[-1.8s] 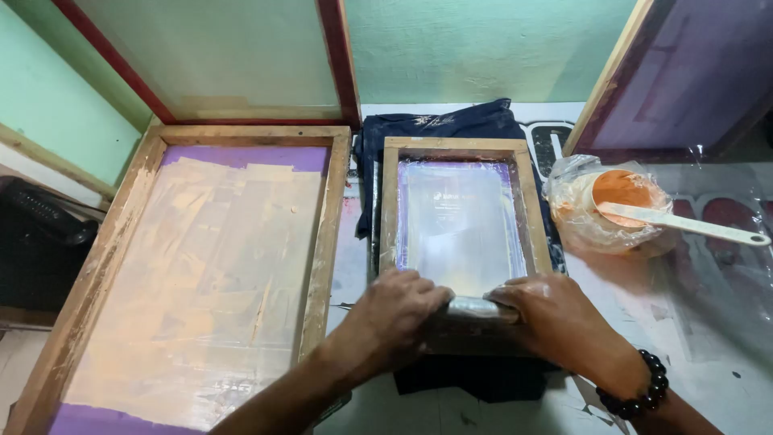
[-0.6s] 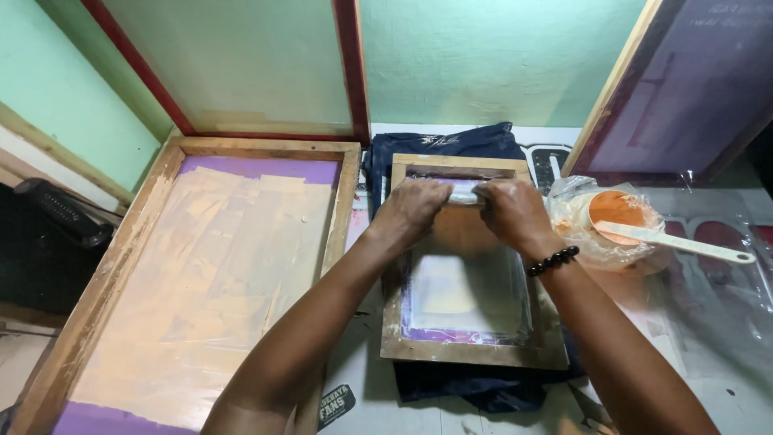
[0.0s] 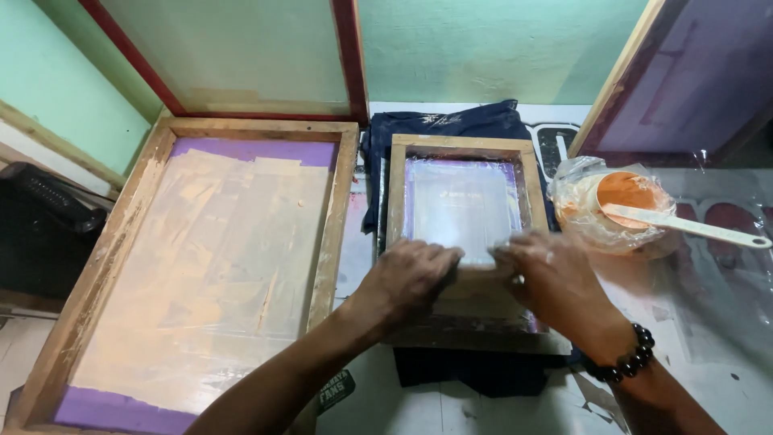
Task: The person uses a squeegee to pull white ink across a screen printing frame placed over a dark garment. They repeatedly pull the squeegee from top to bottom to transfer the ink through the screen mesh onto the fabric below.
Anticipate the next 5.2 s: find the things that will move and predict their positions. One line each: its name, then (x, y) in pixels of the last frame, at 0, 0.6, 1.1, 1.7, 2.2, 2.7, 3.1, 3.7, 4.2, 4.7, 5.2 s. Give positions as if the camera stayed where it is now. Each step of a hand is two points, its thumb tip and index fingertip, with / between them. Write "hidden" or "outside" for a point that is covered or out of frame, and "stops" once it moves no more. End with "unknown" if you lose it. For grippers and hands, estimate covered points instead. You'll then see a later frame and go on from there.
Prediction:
metal-handled squeegee with yellow blade: (476, 275) (490, 216) (540, 234) (554, 251) (555, 261) (570, 267) (566, 269) (487, 207) (494, 209) (467, 206) (482, 206)
left hand: (452, 270)/(453, 260) (481, 248)/(490, 229) (448, 255)/(438, 216) (470, 228)/(449, 191) (423, 240)/(429, 190) (418, 261)/(422, 238) (417, 301)/(424, 279) (419, 236)/(425, 223) (414, 238)/(416, 232) stops
right hand: (510, 280)/(502, 265) (523, 205)/(513, 196) (546, 221)/(562, 204) (563, 241)/(578, 224) (563, 252)/(583, 233) (584, 255)/(606, 239) (578, 256)/(597, 238) (485, 196)/(485, 179) (481, 198)/(482, 175) (452, 192)/(455, 167) (469, 190)/(473, 165)

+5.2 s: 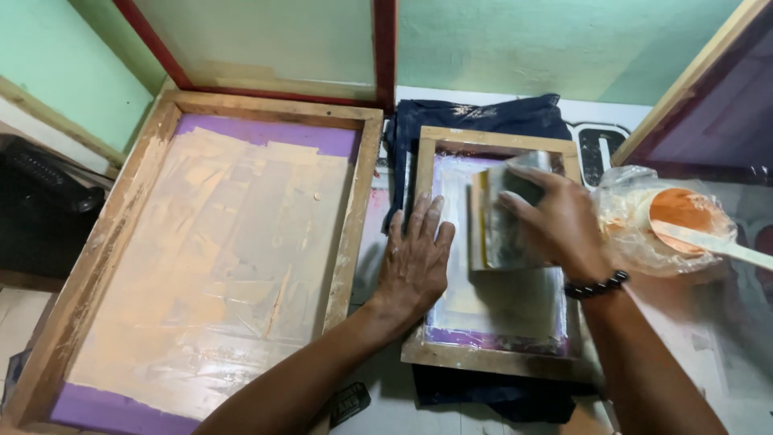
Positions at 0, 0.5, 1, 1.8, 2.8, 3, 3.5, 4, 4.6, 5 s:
metal-handled squeegee with yellow blade: (515, 216) (560, 220) (545, 226) (525, 219) (575, 221) (561, 206) (511, 215) (560, 210) (552, 221) (535, 191)
right hand: (503, 199)/(508, 170) (551, 207)/(559, 177) (538, 208)/(544, 181) (520, 203)/(528, 180) (560, 209)/(571, 173) (554, 197)/(572, 157) (502, 205)/(517, 174) (552, 194)/(563, 160) (547, 207)/(556, 179) (542, 181)/(538, 162)

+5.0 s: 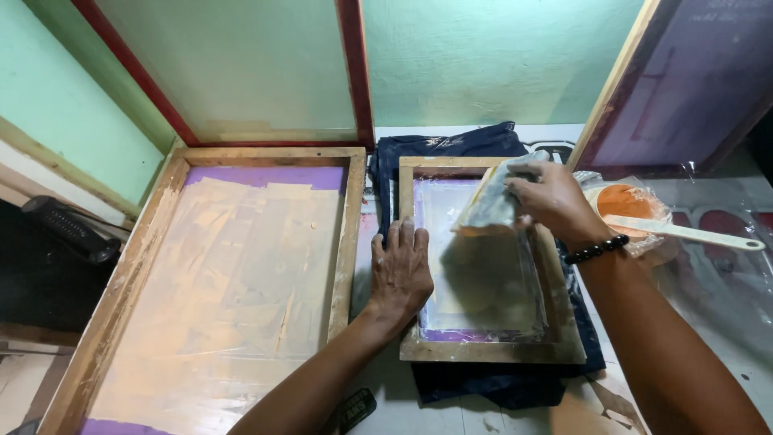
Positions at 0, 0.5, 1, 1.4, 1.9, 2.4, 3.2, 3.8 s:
metal-handled squeegee with yellow blade: (498, 197) (472, 188) (470, 211) (477, 250) (465, 189) (475, 258) (474, 198) (461, 241)
left hand: (419, 254)/(420, 240) (448, 210)/(453, 164) (444, 217)/(452, 210) (436, 266)/(454, 243) (438, 190)/(448, 191) (451, 254)/(452, 256) (449, 207)/(456, 198) (434, 246)/(437, 237)
right hand: (501, 187)/(497, 173) (482, 199)/(487, 169) (493, 218)/(493, 209) (506, 265)/(500, 248) (474, 206)/(480, 186) (482, 261)/(495, 253) (486, 215)/(493, 201) (472, 250)/(483, 238)

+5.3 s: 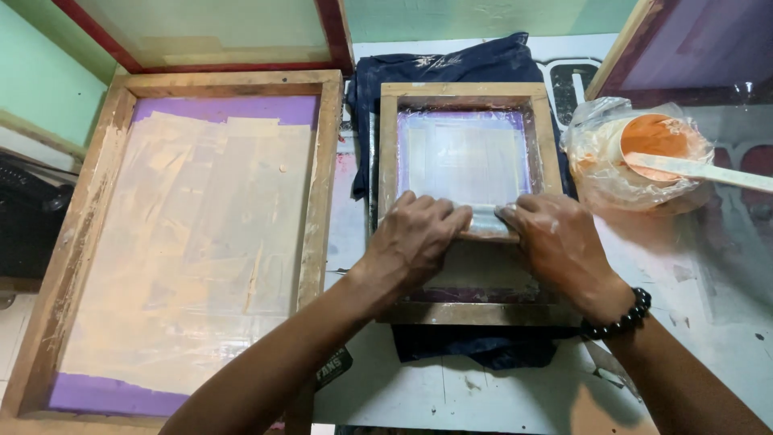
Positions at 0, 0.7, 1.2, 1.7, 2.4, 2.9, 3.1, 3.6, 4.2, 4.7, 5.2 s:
metal-handled squeegee with yellow blade: (484, 224) (477, 145) (457, 169) (462, 268) (468, 185) (466, 120) (467, 130) (474, 231) (469, 181) (463, 124) (469, 204)
left hand: (462, 222)/(458, 221) (440, 160)/(452, 138) (415, 180)/(424, 163) (438, 275)/(436, 269) (435, 207)/(439, 203) (447, 131)/(445, 113) (453, 137)/(445, 122) (454, 234)/(449, 228) (441, 204)/(445, 196) (434, 124)/(445, 114) (438, 210)/(450, 193)
right hand: (499, 228)/(505, 220) (496, 164)/(501, 145) (478, 184)/(484, 173) (486, 279)/(486, 262) (487, 200)/(483, 199) (475, 142)/(488, 114) (465, 137)/(484, 121) (478, 231)/(500, 234) (491, 192)/(490, 194) (472, 138)/(485, 115) (477, 206)/(491, 198)

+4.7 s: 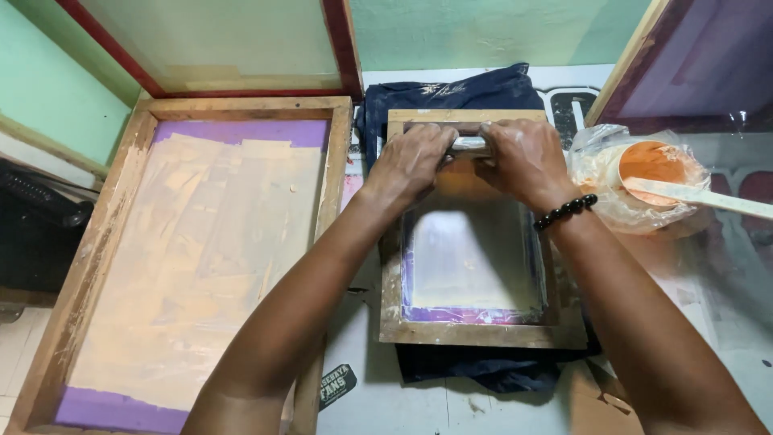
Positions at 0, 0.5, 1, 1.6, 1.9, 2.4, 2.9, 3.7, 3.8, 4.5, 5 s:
metal-handled squeegee with yellow blade: (467, 152) (473, 228) (486, 193) (484, 244) (468, 146) (478, 244) (477, 183) (460, 157) (463, 171) (481, 261) (473, 234)
left hand: (439, 152)/(449, 143) (443, 234)/(455, 218) (458, 202)/(470, 179) (447, 248)/(455, 244) (441, 150)/(450, 138) (446, 248)/(453, 241) (456, 195)/(461, 176) (445, 167)/(439, 155) (446, 184)/(439, 172) (446, 271)/(446, 262) (439, 257)/(442, 244)
right hand: (476, 166)/(488, 144) (481, 231)/(495, 223) (500, 207)/(503, 188) (506, 261)/(510, 248) (482, 161)/(490, 143) (492, 243)/(498, 239) (497, 195)/(497, 186) (465, 170)/(481, 151) (467, 185)/(485, 169) (495, 274)/(498, 254) (503, 249)/(503, 242)

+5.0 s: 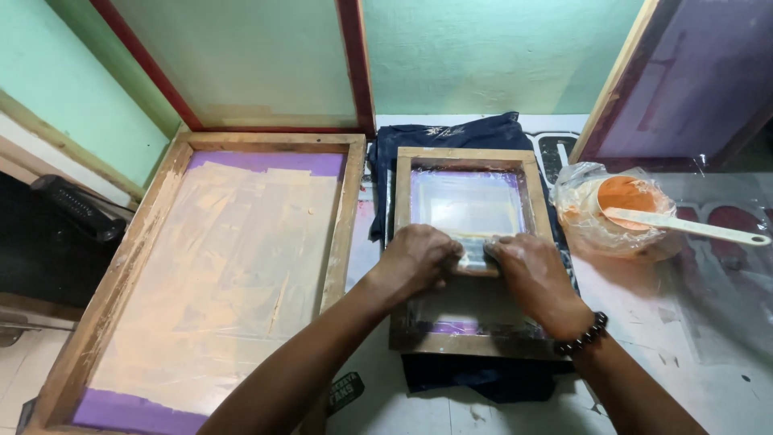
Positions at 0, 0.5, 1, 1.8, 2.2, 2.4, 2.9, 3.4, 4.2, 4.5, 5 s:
metal-handled squeegee with yellow blade: (475, 254) (458, 182) (468, 243) (523, 236) (541, 259) (542, 266) stops
left hand: (444, 274)/(447, 263) (441, 188)/(439, 175) (447, 252)/(445, 237) (455, 277)/(449, 238) (481, 361)/(480, 323) (461, 342)/(478, 328) (463, 338)/(472, 327) (424, 348)/(388, 294) (408, 327)/(373, 288) (383, 327)/(383, 305) (397, 328)/(391, 323)
right hand: (502, 268)/(501, 262) (465, 199)/(474, 175) (476, 250)/(490, 241) (525, 241)/(528, 231) (546, 249)/(549, 247) (549, 259)/(564, 242) (581, 306)/(600, 292) (575, 346)/(585, 327) (588, 332)/(588, 320) (588, 355)/(585, 336) (580, 339)/(574, 334)

